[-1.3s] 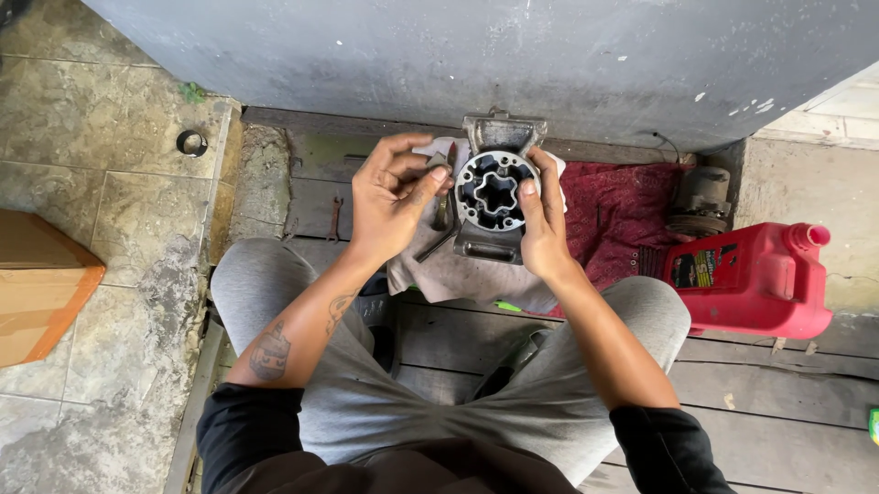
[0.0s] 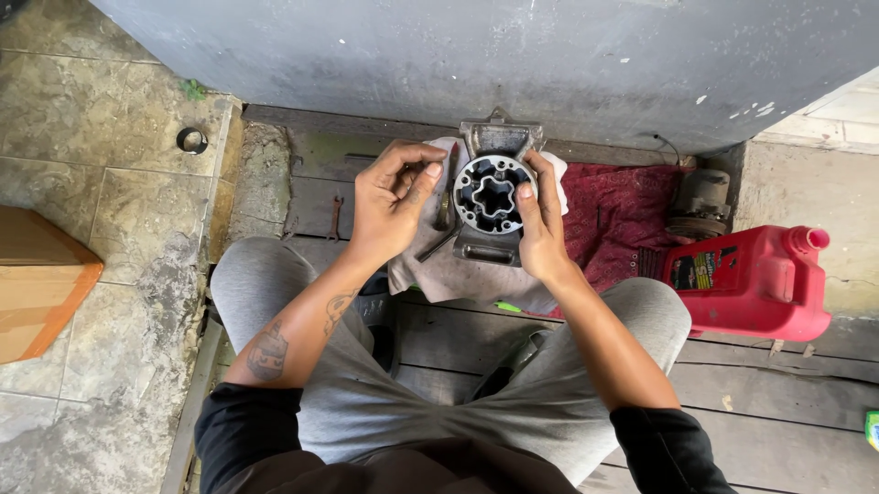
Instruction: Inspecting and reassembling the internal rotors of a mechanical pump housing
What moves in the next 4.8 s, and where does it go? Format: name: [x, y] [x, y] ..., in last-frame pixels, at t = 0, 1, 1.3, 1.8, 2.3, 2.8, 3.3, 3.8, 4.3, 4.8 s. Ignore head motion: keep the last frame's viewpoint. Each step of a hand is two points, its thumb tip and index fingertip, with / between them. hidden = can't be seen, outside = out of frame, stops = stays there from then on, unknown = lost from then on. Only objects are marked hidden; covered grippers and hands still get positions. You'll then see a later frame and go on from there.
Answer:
left hand: [436, 169]/[442, 154] [436, 171]/[444, 157] [447, 178]/[449, 162] [453, 186]/[448, 167] [452, 195]/[447, 185] [454, 190]/[445, 184] [458, 187]/[450, 161] [456, 187]/[459, 166] [455, 191]/[458, 167] [452, 197]/[457, 171]

